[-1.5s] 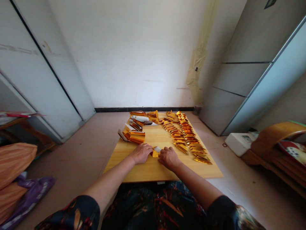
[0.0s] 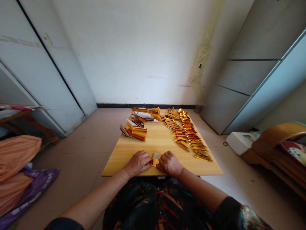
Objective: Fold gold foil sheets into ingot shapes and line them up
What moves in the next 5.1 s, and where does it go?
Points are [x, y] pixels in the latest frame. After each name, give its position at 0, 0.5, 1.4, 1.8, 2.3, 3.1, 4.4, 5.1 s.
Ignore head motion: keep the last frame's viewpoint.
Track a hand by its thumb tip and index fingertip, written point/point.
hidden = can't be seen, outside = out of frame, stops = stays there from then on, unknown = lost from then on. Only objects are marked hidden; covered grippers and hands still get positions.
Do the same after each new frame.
gold foil sheet: [155, 160] [156, 159] [156, 158] [156, 158] [157, 156] stops
left hand: [151, 164]/[152, 161] [151, 162]/[150, 163] [151, 162]/[150, 162] [151, 159]/[152, 160] [152, 155]/[151, 157] [152, 155]/[153, 153] [153, 159]/[155, 155] [154, 156]/[153, 158]
right hand: [157, 165]/[161, 164] [157, 164]/[161, 165] [156, 164]/[161, 164] [159, 162]/[161, 162] [161, 157]/[162, 159] [163, 155]/[163, 156] [161, 157]/[160, 158] [160, 155]/[162, 158]

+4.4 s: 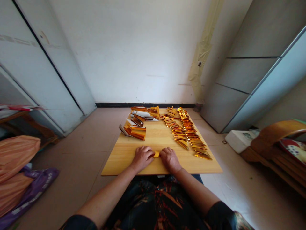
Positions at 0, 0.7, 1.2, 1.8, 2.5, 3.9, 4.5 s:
left hand: [153, 158]/[155, 154] [154, 154]/[153, 157] [154, 154]/[154, 156] [153, 152]/[151, 157] [155, 154]/[154, 156] [156, 156]/[159, 154] [157, 153]/[158, 150]
right hand: [160, 155]/[160, 157] [160, 154]/[162, 156] [160, 153]/[161, 156] [159, 152]/[161, 155] [162, 156]/[161, 156] [165, 152]/[164, 153] [164, 151]/[163, 150]

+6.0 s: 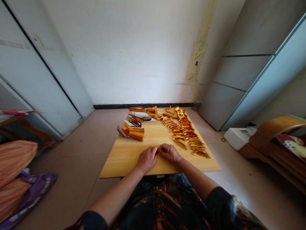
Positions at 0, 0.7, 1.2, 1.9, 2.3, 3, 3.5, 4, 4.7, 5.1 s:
right hand: [162, 153]/[158, 151] [162, 152]/[160, 152] [163, 150]/[162, 154] [162, 156]/[161, 159] [163, 159]/[162, 159] [168, 151]/[166, 152] [163, 151]/[161, 150] [161, 152]/[159, 149] [161, 154]/[160, 153] [158, 154]/[156, 150]

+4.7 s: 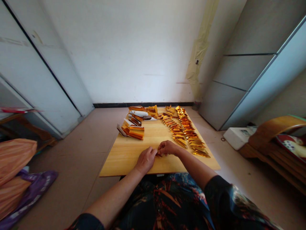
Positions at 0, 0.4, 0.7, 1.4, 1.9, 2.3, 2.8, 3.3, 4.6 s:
right hand: [161, 153]/[160, 152] [158, 153]/[156, 149] [159, 153]/[158, 152] [163, 154]/[161, 157] [163, 156]/[161, 153] [164, 155]/[163, 156] [165, 161]/[163, 160] [166, 156]/[163, 155] [162, 151]/[163, 155]

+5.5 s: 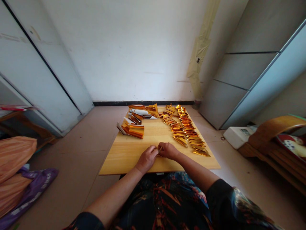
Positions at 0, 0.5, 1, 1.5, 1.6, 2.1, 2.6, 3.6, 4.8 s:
left hand: [155, 153]/[159, 154] [155, 154]/[157, 157] [156, 152]/[159, 152] [158, 154]/[162, 148] [158, 154]/[162, 147] [151, 152]/[157, 151] [152, 155]/[157, 152] stops
right hand: [159, 153]/[159, 150] [162, 156]/[158, 153] [160, 155]/[160, 147] [165, 154]/[162, 151] [164, 155]/[161, 155] [162, 160]/[162, 160] [162, 160]/[163, 161] [155, 165]/[154, 152] [161, 161]/[160, 160]

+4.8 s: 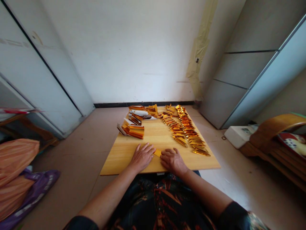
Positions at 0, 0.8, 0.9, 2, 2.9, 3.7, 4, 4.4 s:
gold foil sheet: [158, 153] [158, 149] [159, 149] [158, 147] [158, 146] [159, 146] [159, 145] [161, 140]
left hand: [152, 156]/[156, 150] [156, 150]/[153, 153] [156, 149]/[153, 153] [152, 147]/[152, 147] [153, 146]/[152, 146] [154, 147]/[153, 147] [153, 145]/[153, 146] [155, 140]/[155, 141]
right hand: [162, 161]/[160, 160] [163, 149]/[160, 150] [163, 149]/[161, 151] [164, 145]/[164, 147] [164, 144]/[164, 146] [164, 144]/[165, 146] [165, 143]/[165, 145] [165, 138]/[166, 140]

